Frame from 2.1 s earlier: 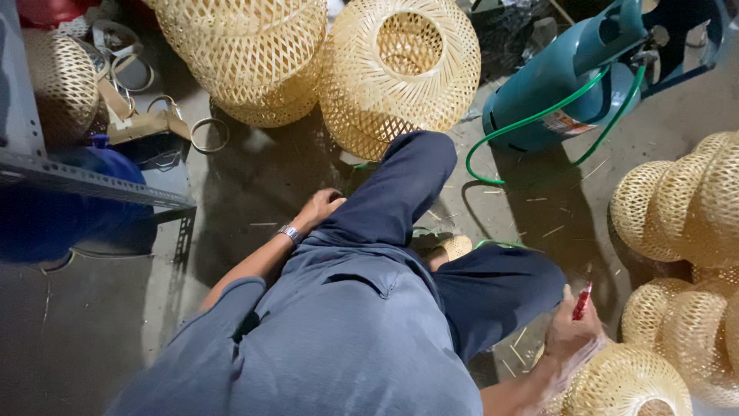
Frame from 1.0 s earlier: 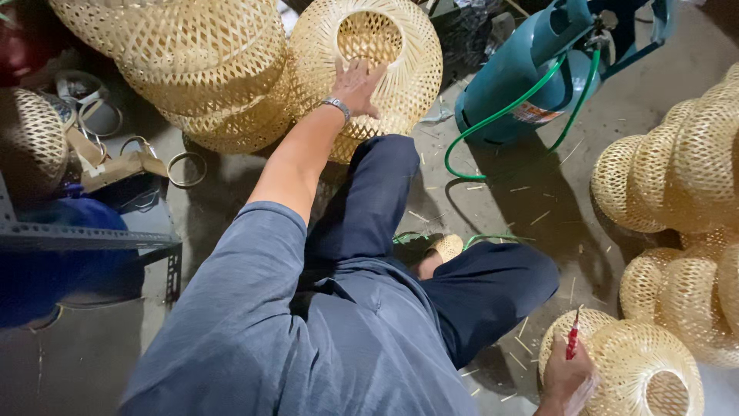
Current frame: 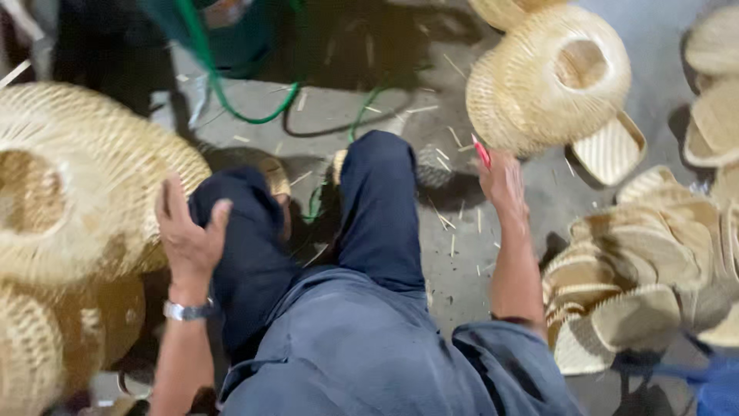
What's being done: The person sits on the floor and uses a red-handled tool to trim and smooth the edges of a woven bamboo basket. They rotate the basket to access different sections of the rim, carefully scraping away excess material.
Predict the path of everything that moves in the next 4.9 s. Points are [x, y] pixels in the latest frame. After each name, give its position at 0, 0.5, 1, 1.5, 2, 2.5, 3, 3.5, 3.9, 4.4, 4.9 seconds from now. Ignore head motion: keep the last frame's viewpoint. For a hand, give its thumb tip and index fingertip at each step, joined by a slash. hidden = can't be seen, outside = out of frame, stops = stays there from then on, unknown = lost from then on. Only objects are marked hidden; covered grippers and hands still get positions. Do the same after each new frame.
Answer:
red-handled knife: [482, 153] [528, 109] [547, 137] [516, 170] [451, 158] [572, 217] [531, 221] [530, 238] [527, 243] [516, 246] [581, 240]
round woven bamboo basket: [561, 73] [561, 73] [577, 118] [525, 146] [470, 116] [458, 127] [477, 132] [493, 135] [529, 134] [550, 128] [548, 126]
left hand: [227, 204]/[173, 177] [213, 264]/[165, 245] [201, 278]/[162, 261] [256, 246]/[216, 210] [384, 198]/[350, 141] [338, 130]/[349, 122] [340, 122]/[347, 110] [484, 184]/[481, 137] [497, 157]/[483, 165] [504, 76]/[492, 104] [531, 90]/[535, 92]
right hand: [477, 162]/[488, 161] [514, 122]/[532, 105] [528, 156]/[558, 136] [483, 184]/[512, 180] [409, 163]/[443, 154] [553, 203]/[549, 205] [515, 225]/[508, 224] [511, 235]/[502, 236] [503, 241]/[494, 238] [486, 243]/[483, 237] [573, 245]/[568, 240]

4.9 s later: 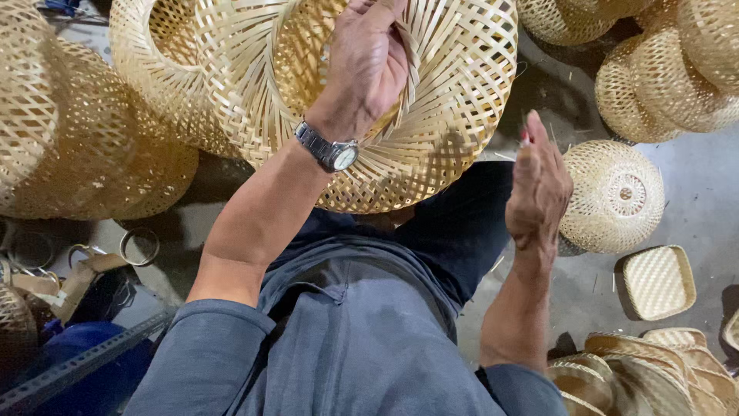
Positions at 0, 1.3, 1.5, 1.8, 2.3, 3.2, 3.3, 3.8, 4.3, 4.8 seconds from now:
red-handled knife: [524, 139] hidden hidden hidden [478, 136] [474, 176] [474, 180] [472, 196] hidden hidden
round woven bamboo basket: [356, 72] [328, 82] [330, 81] [334, 82] [352, 77] [360, 77] [361, 79] [373, 83] [368, 66] [359, 70]
left hand: outside [394, 17]/[404, 15] [392, 19]/[401, 18] [396, 24]/[401, 22] [418, 38]/[436, 40] [419, 52]/[421, 60] [428, 43]/[439, 31] [426, 56]/[434, 61] [427, 68]/[428, 78] [416, 70]/[395, 76]
right hand: [515, 149]/[515, 142] [461, 101]/[461, 71] [548, 72]/[564, 42] [520, 105]/[555, 79] [455, 140]/[491, 77] [524, 112]/[531, 90] [545, 112]/[536, 105] [497, 144]/[477, 173] [495, 151]/[502, 127] [477, 148]/[502, 116]

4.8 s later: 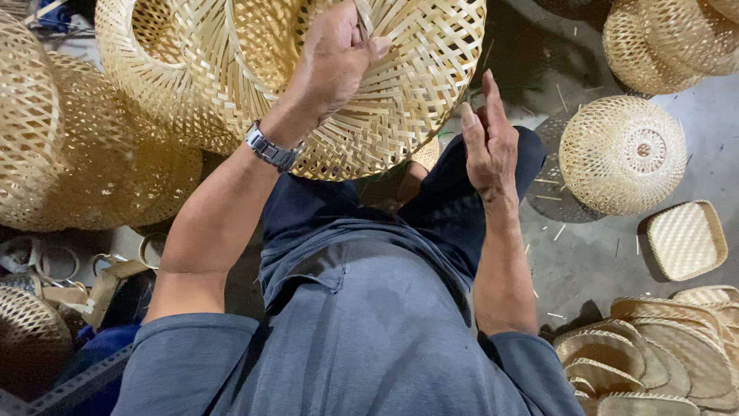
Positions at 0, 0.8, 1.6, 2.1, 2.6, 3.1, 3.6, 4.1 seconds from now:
red-handled knife: hidden [478, 124] [485, 104] [470, 100] [478, 104] [485, 107] hidden hidden
round woven bamboo basket: [328, 46] [359, 40] [346, 32] [336, 38] [339, 37] [335, 29] [315, 28] [328, 39]
left hand: [388, 38]/[366, 47] [339, 9]/outside [340, 12]/outside [336, 12]/[337, 3] [339, 11]/[336, 12] [338, 4]/[330, 15] [345, 3]/[311, 7] [338, 6]/[334, 3]
right hand: [467, 114]/[492, 75] [461, 128]/[520, 71] [457, 110]/[527, 46] [455, 113]/[483, 45] [453, 104]/[464, 57] [474, 107]/[515, 53] [442, 118]/[444, 62] [504, 67]/[520, 27]

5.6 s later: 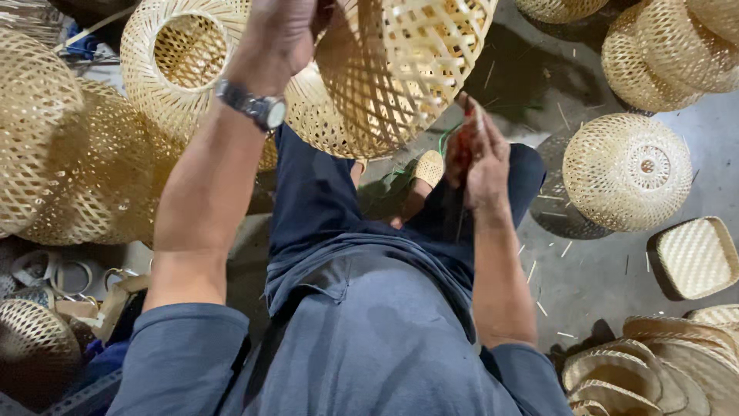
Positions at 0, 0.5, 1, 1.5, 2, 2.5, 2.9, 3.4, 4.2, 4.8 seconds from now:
red-handled knife: [462, 150] [457, 161] [458, 181] hidden hidden hidden [471, 88] [456, 126] [522, 96] [473, 74]
round woven bamboo basket: hidden hidden [325, 16] [285, 21] [284, 33] [267, 31] [308, 29] [335, 44] [326, 22] [330, 48]
right hand: [478, 116]/[461, 97] [471, 129]/[451, 121] [472, 117]/[462, 97] [440, 105]/[463, 69] [410, 90]/[428, 50] [446, 79]/[470, 43] [452, 97]/[467, 44] [437, 122]/[441, 97] [485, 89]/[511, 42] [422, 116]/[460, 43]

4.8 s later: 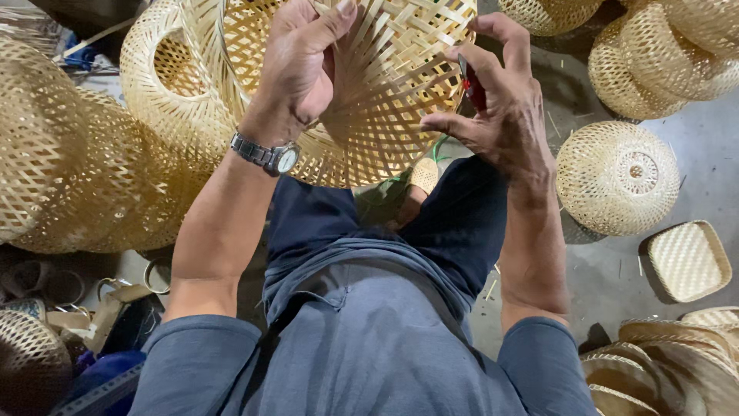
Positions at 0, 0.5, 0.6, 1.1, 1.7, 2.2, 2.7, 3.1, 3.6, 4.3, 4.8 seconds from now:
red-handled knife: [471, 87] [463, 88] [468, 94] [451, 168] [466, 118] [455, 141] [448, 158] [431, 149] [460, 140] [478, 113] [465, 100]
round woven bamboo basket: [329, 60] [322, 60] [325, 57] [343, 43] [360, 57] [361, 59] [332, 24] [316, 37] [305, 58] [307, 45] [317, 54]
left hand: [345, 6]/[355, 10] [349, 15]/[348, 31] [344, 7]/[348, 3] outside outside outside [361, 6]/[338, 22] [358, 29]/[351, 41] outside [371, 43]/[334, 75] [387, 59]/[349, 82]
right hand: [420, 127]/[458, 56] [414, 122]/[452, 64] [426, 112]/[462, 55] [467, 133]/[473, 89] [462, 126]/[486, 61] [502, 87]/[511, 44] [457, 126]/[438, 109] [420, 144]/[420, 116] [451, 124]/[435, 122] [466, 98]/[452, 95] [432, 107]/[451, 60]

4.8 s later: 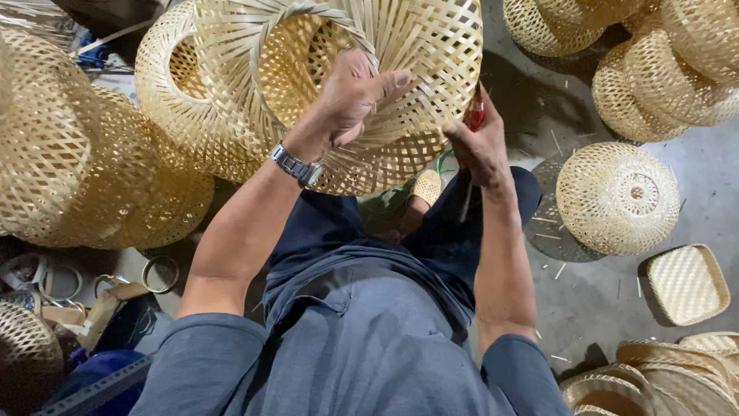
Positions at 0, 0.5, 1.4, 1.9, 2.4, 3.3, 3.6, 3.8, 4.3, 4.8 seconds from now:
red-handled knife: [476, 118] [472, 132] [440, 212] [523, 158] [521, 140] [518, 156] [525, 154] [526, 147] [521, 145] [516, 138]
round woven bamboo basket: [337, 67] [334, 70] [350, 31] [367, 39] [373, 48] [377, 44] [384, 46] [384, 48] [386, 50] [379, 50]
left hand: [405, 75]/[366, 95] [301, 10]/[314, 22] [409, 7]/[413, 17] [396, 50]/[400, 45] [399, 71]/[409, 57] [398, 74]/[403, 62] [392, 73]/[399, 61] [387, 75]/[396, 59] [382, 79]/[396, 69] [391, 85]/[389, 84]
right hand: [444, 123]/[464, 79] [438, 140]/[457, 92] [462, 165]/[444, 163] [534, 107]/[551, 57] [540, 99]/[530, 66] [554, 116]/[523, 98] [541, 129]/[543, 83] [539, 124]/[541, 74] [531, 122]/[521, 87] [539, 103]/[549, 75]

